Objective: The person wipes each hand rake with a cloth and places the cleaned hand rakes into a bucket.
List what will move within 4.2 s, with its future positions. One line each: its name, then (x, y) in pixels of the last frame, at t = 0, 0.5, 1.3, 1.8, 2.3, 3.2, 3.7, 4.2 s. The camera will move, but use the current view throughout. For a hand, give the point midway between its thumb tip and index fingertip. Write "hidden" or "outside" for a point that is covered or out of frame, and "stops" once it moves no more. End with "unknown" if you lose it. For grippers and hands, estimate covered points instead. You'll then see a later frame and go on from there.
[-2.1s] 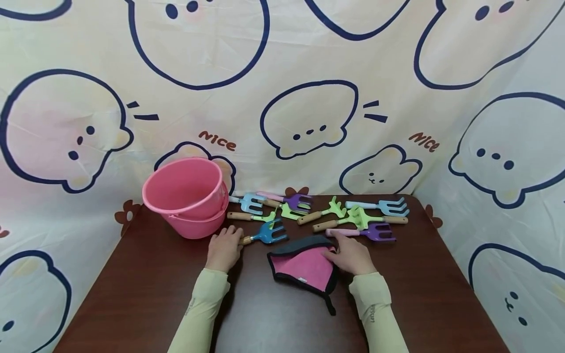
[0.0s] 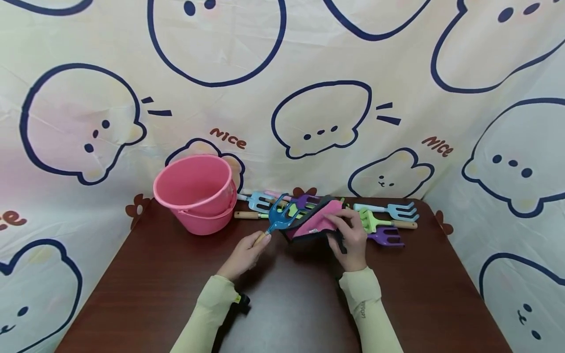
dark blue hand rake with wooden handle: (274, 225) (280, 225) (277, 220) (280, 221) (291, 227) (296, 232) (298, 237) (288, 227)
pink and dark gray cloth: (315, 223) (312, 234) (310, 236) (314, 230) (301, 256) (307, 255) (312, 250) (324, 242)
left hand: (262, 242) (272, 243) (271, 239) (274, 242) (284, 249) (286, 253) (288, 258) (280, 248)
right hand: (322, 220) (319, 214) (313, 215) (322, 219) (303, 224) (313, 221) (322, 217) (333, 211)

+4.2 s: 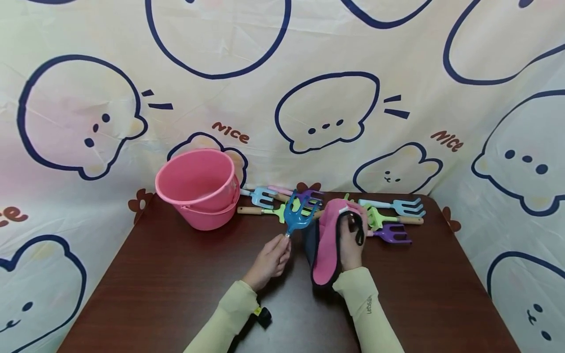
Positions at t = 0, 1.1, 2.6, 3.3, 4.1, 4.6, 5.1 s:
dark blue hand rake with wooden handle: (292, 224) (284, 219) (302, 242) (305, 233) (291, 249) (294, 230) (291, 224)
pink and dark gray cloth: (328, 240) (311, 231) (316, 244) (326, 239) (306, 240) (312, 226) (331, 222)
left hand: (284, 245) (280, 240) (301, 257) (296, 254) (299, 245) (291, 249) (284, 244)
right hand: (338, 208) (320, 216) (320, 216) (339, 214) (300, 221) (310, 211) (331, 210)

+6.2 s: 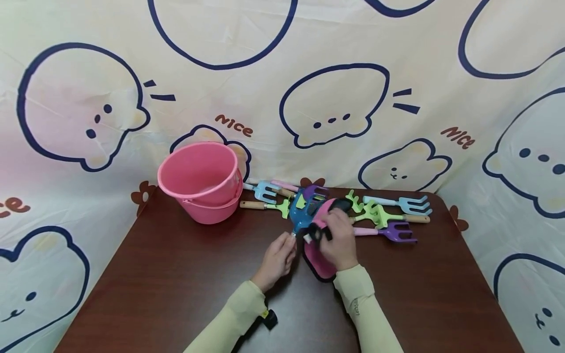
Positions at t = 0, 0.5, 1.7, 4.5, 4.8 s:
pink and dark gray cloth: (322, 235) (330, 236) (315, 226) (313, 243) (323, 243)
left hand: (288, 242) (291, 241) (292, 246) (300, 248) unknown
right hand: (315, 223) (333, 212) (321, 212) (312, 211) (333, 204)

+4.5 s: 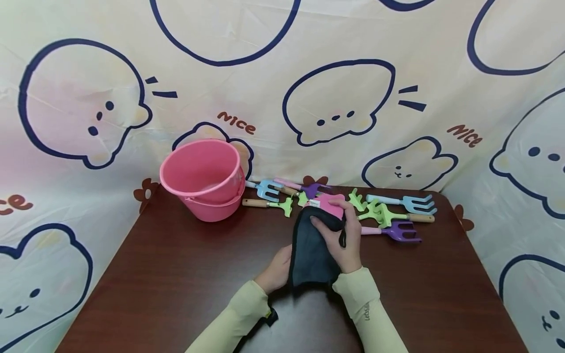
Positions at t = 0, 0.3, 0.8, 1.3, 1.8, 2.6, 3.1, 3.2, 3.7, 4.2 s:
dark blue hand rake with wooden handle: hidden hidden (293, 221) (299, 224) (293, 230) (284, 216) (282, 222) (278, 219) (268, 212) (202, 183)
pink and dark gray cloth: (316, 242) (326, 242) (329, 236) (309, 239) (308, 233) (300, 227) (291, 254) (290, 251) (292, 251) (299, 247)
right hand: (315, 211) (336, 203) (346, 201) (295, 220) (292, 225) (289, 222) (284, 231) (284, 234) (284, 228) (297, 223)

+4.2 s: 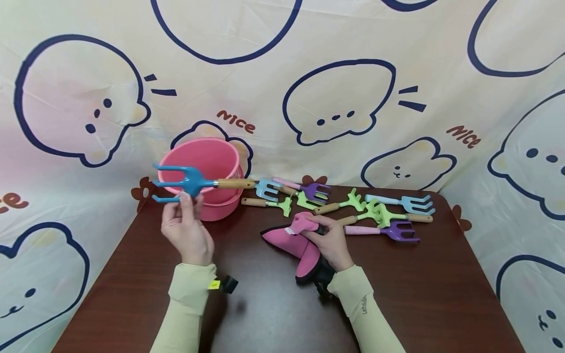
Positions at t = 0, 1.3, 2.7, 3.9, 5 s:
dark blue hand rake with wooden handle: (201, 182) (214, 178) stops
pink and dark gray cloth: (298, 247) (298, 250) (301, 250) (325, 236) (303, 244)
light green hand rake with wooden handle: (275, 204) (275, 204) (277, 207) (277, 201) (290, 220)
left hand: (181, 193) (175, 188) (257, 216) (270, 225) (280, 234)
right hand: (296, 223) (293, 225) (297, 224) (329, 207) (310, 216)

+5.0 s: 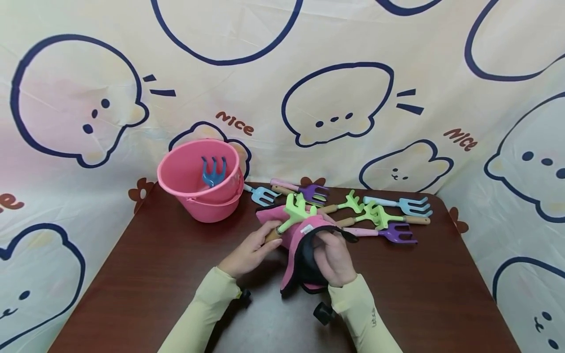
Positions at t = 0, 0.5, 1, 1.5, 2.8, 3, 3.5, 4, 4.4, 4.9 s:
pink and dark gray cloth: (302, 246) (307, 255) (315, 258) (311, 255) (306, 261) (304, 261) (312, 250) (305, 245) (313, 247) (313, 245)
light green hand rake with wooden handle: (290, 222) (291, 229) (295, 234) (292, 230) (284, 245) (282, 246) (286, 223) (283, 239) (295, 234) (292, 224)
left hand: (279, 235) (277, 241) (281, 247) (278, 243) (271, 251) (273, 250) (275, 241) (278, 243) (282, 244) (283, 241)
right hand: (309, 217) (310, 219) (319, 214) (306, 215) (297, 224) (302, 221) (317, 206) (303, 215) (307, 223) (310, 225)

